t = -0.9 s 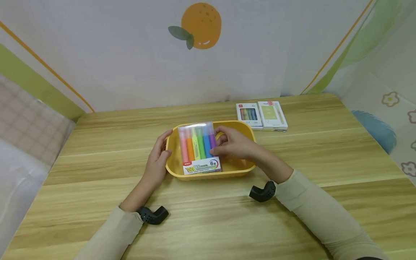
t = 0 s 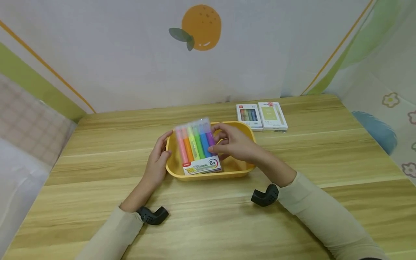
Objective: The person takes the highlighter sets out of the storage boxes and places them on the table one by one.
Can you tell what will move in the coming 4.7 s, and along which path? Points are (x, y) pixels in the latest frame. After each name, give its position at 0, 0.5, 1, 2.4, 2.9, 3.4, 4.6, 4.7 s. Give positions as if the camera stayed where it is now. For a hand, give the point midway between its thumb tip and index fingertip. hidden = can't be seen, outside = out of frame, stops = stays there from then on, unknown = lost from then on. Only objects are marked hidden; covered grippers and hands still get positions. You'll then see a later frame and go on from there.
rainbow highlighter set: (197, 145) (200, 143) (204, 139) (212, 130) (214, 128) stops
right hand: (205, 142) (207, 140) (211, 135) (219, 125) (222, 122) stops

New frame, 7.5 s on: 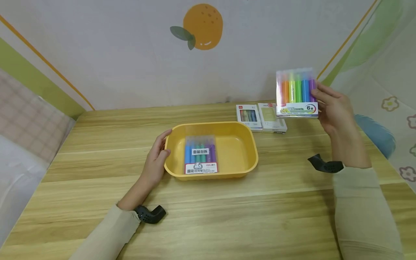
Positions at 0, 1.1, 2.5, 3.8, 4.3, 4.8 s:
rainbow highlighter set: (296, 92) (304, 103) (295, 116) stops
left hand: (166, 140) (166, 140) (168, 140) (177, 136) stops
right hand: (310, 84) (315, 94) (303, 110) (301, 113) (307, 105) (286, 98)

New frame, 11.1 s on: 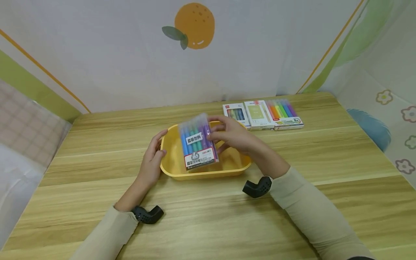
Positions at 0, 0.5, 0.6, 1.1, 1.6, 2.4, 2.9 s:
blue, green and purple highlighter set: (197, 142) (201, 136) (202, 134) (206, 129) (210, 123) (218, 115) (223, 111)
right hand: (204, 129) (208, 122) (209, 120) (214, 115) (220, 109) (230, 101) (235, 99)

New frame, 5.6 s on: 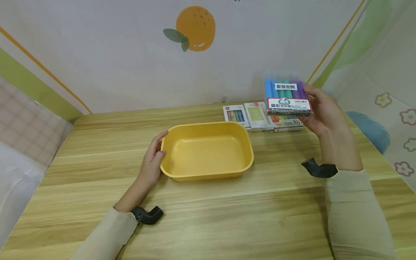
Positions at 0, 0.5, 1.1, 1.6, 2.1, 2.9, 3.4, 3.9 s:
blue, green and purple highlighter set: hidden hidden (282, 98) (281, 98) (279, 99) (277, 101) (276, 102) (273, 103)

